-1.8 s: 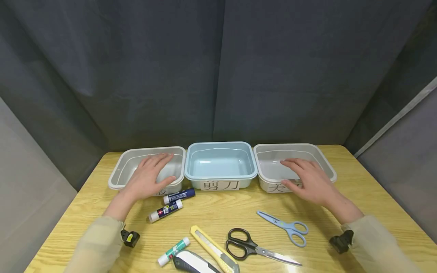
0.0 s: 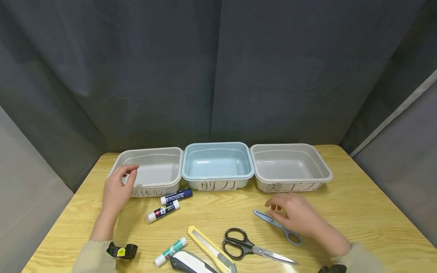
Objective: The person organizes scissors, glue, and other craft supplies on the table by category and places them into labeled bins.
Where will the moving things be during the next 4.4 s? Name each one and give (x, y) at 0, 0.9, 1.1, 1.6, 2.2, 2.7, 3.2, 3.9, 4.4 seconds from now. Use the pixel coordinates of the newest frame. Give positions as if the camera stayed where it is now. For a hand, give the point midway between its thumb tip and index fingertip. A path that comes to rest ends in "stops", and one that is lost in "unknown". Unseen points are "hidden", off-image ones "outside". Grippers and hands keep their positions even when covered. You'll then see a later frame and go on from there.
green and white glue stick: (171, 252) (171, 252) (171, 252) (171, 252) (171, 252) (171, 252) (171, 253) (170, 246) (172, 235)
left hand: (146, 168) (126, 171) (124, 171) (121, 172) (119, 173) unknown
right hand: (272, 207) (243, 211) (236, 213) (220, 220) (201, 224) (188, 234) (186, 239) (187, 234) (189, 224)

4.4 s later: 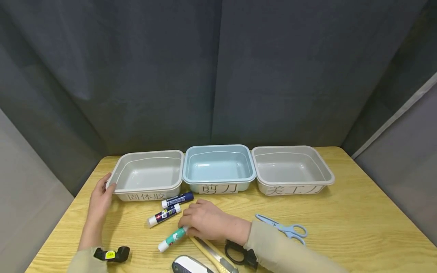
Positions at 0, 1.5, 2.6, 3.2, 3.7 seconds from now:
green and white glue stick: (173, 239) (165, 189) (157, 178) stops
right hand: (190, 228) (182, 186) (173, 176) stops

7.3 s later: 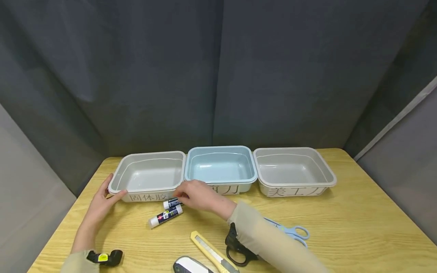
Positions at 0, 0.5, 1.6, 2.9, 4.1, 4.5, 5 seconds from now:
navy glue stick with clear cap and white base: (166, 216) (166, 216) (164, 215) (164, 215) (161, 209) (157, 205) (156, 199)
right hand: (184, 196) (186, 204) (185, 210) (182, 210) (177, 203) (175, 197) (175, 193)

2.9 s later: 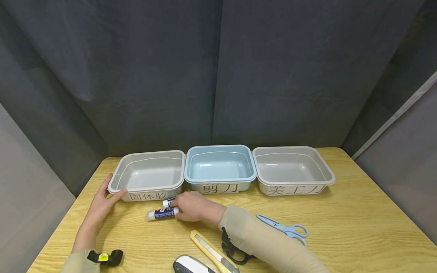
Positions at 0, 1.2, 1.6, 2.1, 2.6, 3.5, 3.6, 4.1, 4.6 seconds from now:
navy glue stick with clear cap and white base: (163, 214) (160, 208) (157, 203) (156, 198) (155, 189) (157, 176) stops
right hand: (181, 209) (177, 201) (175, 196) (174, 192) (174, 184) (173, 173) stops

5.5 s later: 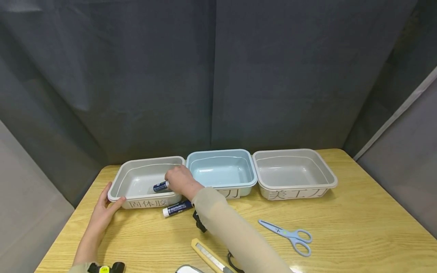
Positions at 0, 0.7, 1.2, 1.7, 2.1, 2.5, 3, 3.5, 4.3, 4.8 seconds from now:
right hand: (175, 183) (174, 183) (174, 179) (175, 180) (177, 185) (183, 188) (188, 202) (190, 204) (190, 207) (191, 209)

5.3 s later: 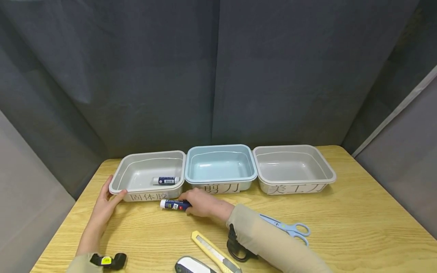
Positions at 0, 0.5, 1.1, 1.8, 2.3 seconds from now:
navy glue stick with navy cap: (176, 205) (173, 204) (172, 202) (169, 194) (166, 186)
right hand: (189, 205) (187, 203) (185, 201) (183, 193) (180, 185)

